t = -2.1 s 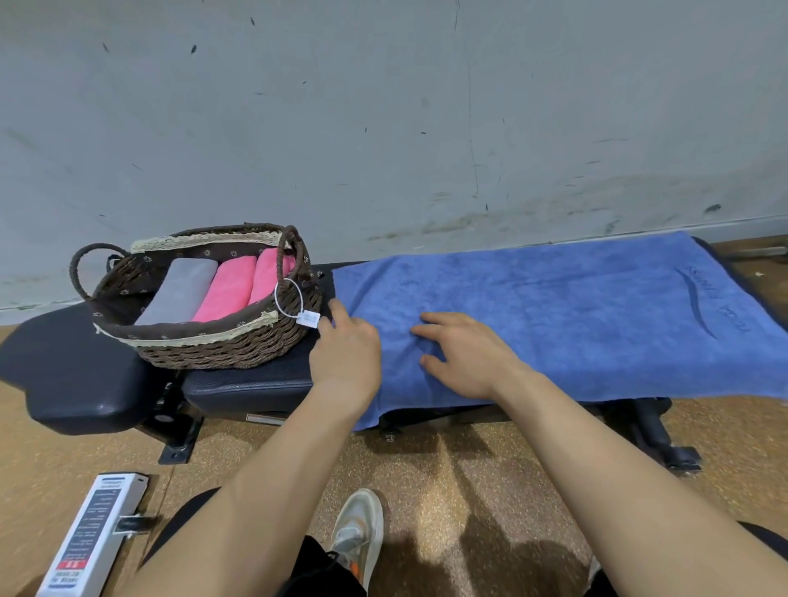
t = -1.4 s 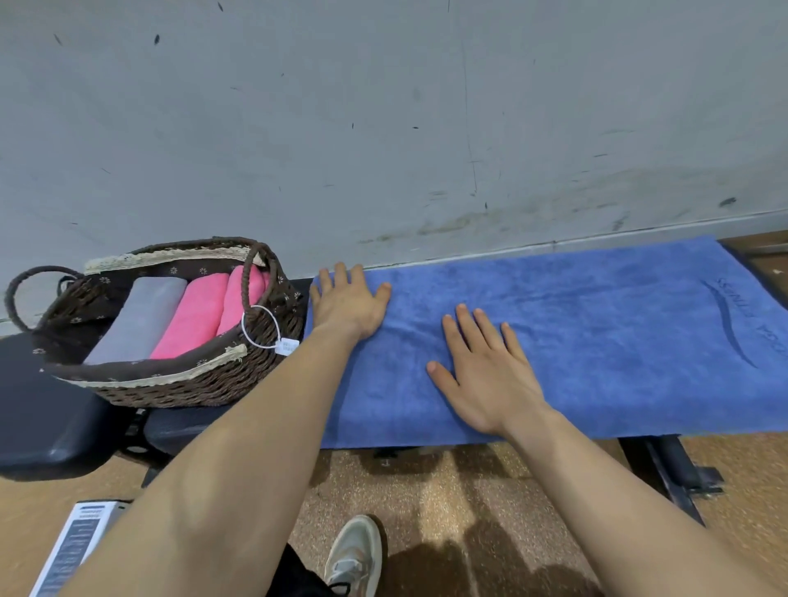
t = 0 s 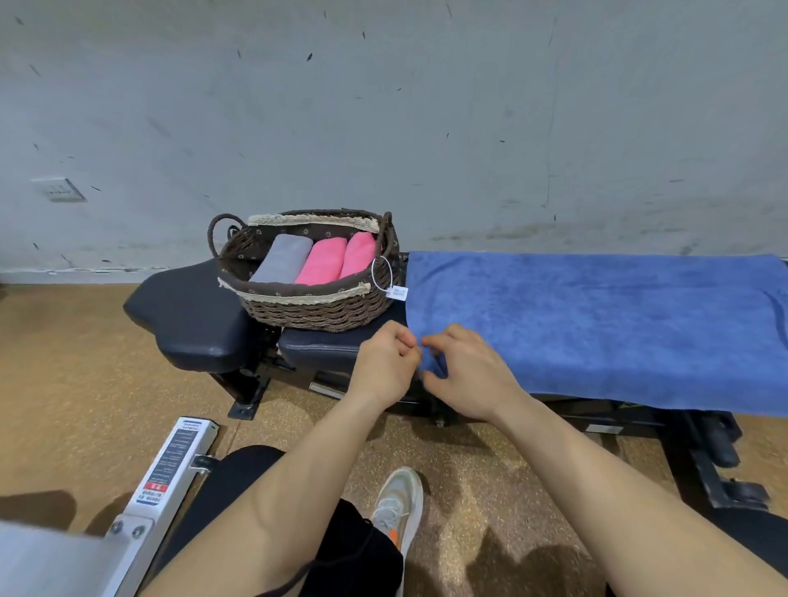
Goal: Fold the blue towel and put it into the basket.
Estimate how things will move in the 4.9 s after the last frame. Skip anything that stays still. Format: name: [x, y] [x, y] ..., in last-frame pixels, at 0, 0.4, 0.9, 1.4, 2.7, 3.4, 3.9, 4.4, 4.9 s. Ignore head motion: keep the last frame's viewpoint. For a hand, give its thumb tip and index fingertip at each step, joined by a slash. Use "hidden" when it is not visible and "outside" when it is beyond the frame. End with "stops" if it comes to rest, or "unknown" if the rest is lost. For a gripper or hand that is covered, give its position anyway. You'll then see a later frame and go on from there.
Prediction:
blue towel: [597, 322] [605, 320] [633, 312] [662, 319] [723, 341] [690, 343] [691, 340] [703, 344] [706, 346]
left hand: [414, 350]/[412, 347] [441, 323]/[454, 315] [429, 259]/[429, 245] [514, 214]/[524, 211] [768, 257]/[775, 250] [668, 298]/[682, 297] [703, 294]/[708, 289] [721, 298]/[712, 291] [705, 309]/[710, 304]
right hand: [422, 374]/[422, 351] [463, 340]/[471, 352] [556, 316]/[552, 320] [670, 302]/[675, 314] outside [695, 307]/[698, 311] [713, 296]/[706, 298] [728, 304]/[715, 298] [731, 310]/[742, 308]

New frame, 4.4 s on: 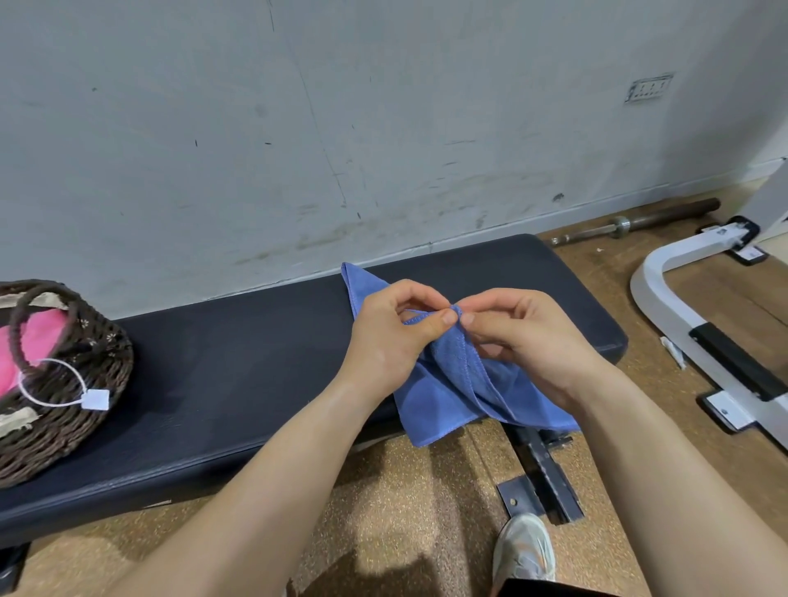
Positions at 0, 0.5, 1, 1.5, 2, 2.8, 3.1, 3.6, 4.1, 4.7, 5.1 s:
blue towel: [451, 369] [451, 374] [432, 407] [454, 406] [282, 453] [297, 429] [323, 354] [327, 313] [320, 345] [318, 353] [320, 351]
left hand: [456, 313]/[447, 308] [442, 332]/[446, 325] [433, 365]/[416, 368] [391, 406]/[332, 409] [169, 388]/[151, 386] [119, 356]/[114, 339] [194, 256]/[176, 258] [211, 230]/[208, 230] [208, 364]/[207, 359] [210, 403]/[202, 398] [232, 407]/[214, 403]
right hand: [462, 320]/[452, 314] [465, 326]/[471, 325] [444, 372]/[439, 356] [458, 325]/[452, 336] [489, 260]/[485, 272] [483, 274]/[483, 277] [439, 218]/[437, 219] [410, 198]/[409, 193] [455, 324]/[436, 327] [438, 351]/[443, 352] [432, 355]/[436, 363]

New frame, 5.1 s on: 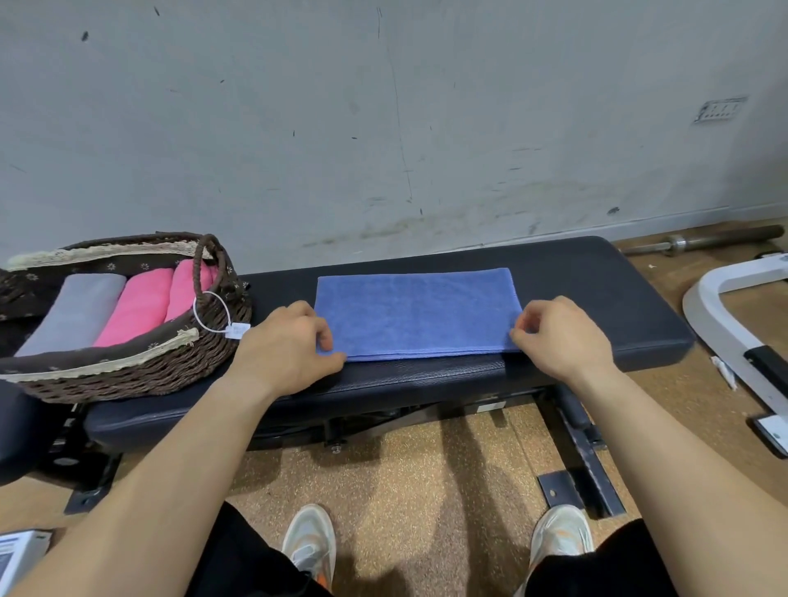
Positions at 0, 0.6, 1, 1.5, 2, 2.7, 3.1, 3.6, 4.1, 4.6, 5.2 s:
blue towel: [419, 314] [413, 314] [424, 319] [414, 334] [405, 333] [414, 334] [465, 331] [440, 324] [448, 328] [449, 332] [448, 338]
left hand: [342, 352]/[327, 347] [405, 297]/[400, 270] [386, 304]/[363, 273] [330, 328]/[306, 301] [335, 328]/[324, 330] [387, 273]/[385, 267] [462, 302]/[463, 298] [489, 319]/[485, 327] [473, 333]/[491, 317] [435, 298]/[438, 276] [433, 311]/[420, 282]
right hand: [515, 328]/[519, 335] [413, 300]/[427, 269] [460, 304]/[478, 272] [431, 347]/[423, 313] [427, 366]/[421, 336] [434, 318]/[433, 305] [495, 353]/[492, 317] [495, 352]/[488, 321] [482, 299]/[466, 281] [469, 321]/[470, 289] [459, 326]/[463, 290]

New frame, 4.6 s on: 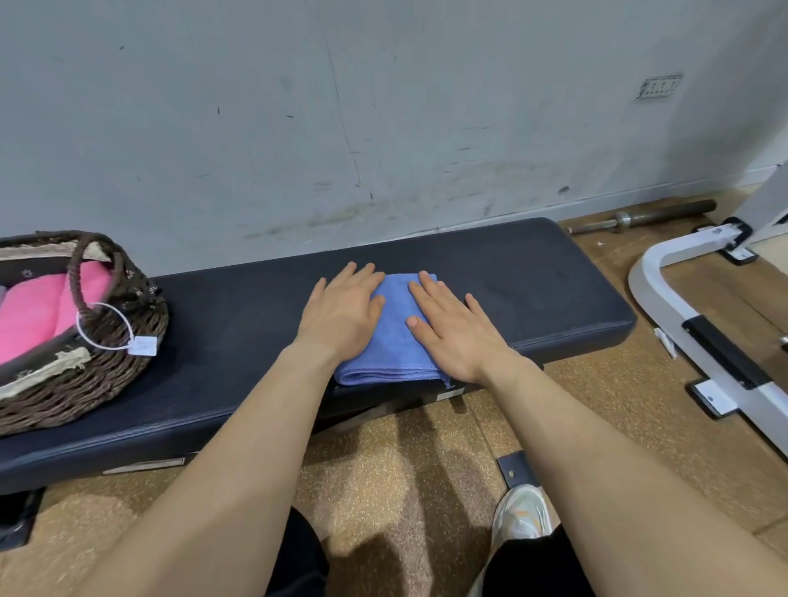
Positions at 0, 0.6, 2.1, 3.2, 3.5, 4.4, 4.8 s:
blue towel: [393, 329] [392, 335] [374, 327] [377, 339] [377, 346] [377, 347] [384, 348]
left hand: [376, 292]/[379, 267] [374, 307]/[360, 275] [330, 309]/[324, 304] [322, 344]/[316, 332] [313, 363]/[317, 352] [365, 285]/[340, 299] [370, 301]/[360, 307]
right hand: [412, 316]/[414, 281] [401, 322]/[406, 282] [407, 301]/[408, 297] [430, 335]/[430, 325] [433, 319]/[429, 341] [384, 342]/[400, 304] [397, 324]/[394, 310]

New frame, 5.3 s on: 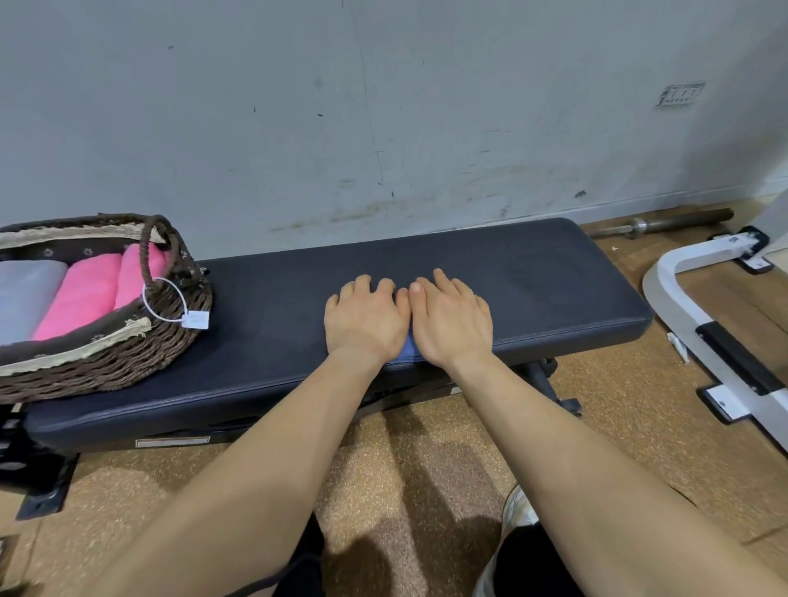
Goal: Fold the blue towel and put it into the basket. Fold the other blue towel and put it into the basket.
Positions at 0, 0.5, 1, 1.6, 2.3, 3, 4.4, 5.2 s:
blue towel: [409, 337] [408, 346] [404, 334] [352, 336] outside [13, 300] [3, 294] [3, 294]
left hand: [397, 288]/[388, 294] [399, 292]/[384, 269] [398, 302]/[399, 294] [340, 318]/[305, 306] outside outside/[1, 286] [236, 248]/[227, 194] [403, 215]/[393, 193]
right hand: [419, 284]/[415, 285] [417, 292]/[424, 272] [419, 295]/[412, 295] [366, 334]/[372, 306] [17, 209]/[6, 200] [6, 266]/[19, 264] [359, 187]/[355, 128] [465, 204]/[472, 187]

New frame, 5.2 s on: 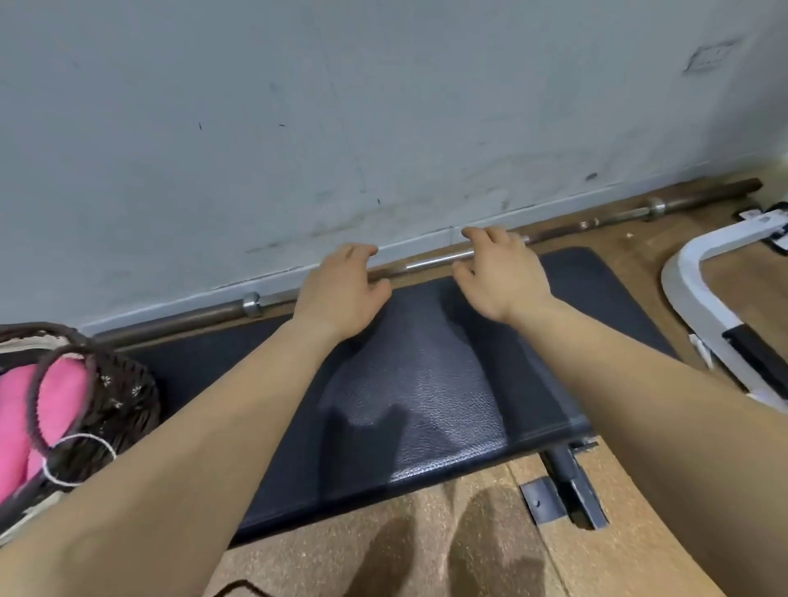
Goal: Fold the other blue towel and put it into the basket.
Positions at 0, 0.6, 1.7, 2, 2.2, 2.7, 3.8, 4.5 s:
left hand: [385, 279]/[371, 246] [499, 76]/[427, 65] unknown
right hand: [461, 260]/[468, 231] [754, 13]/[716, 15] unknown

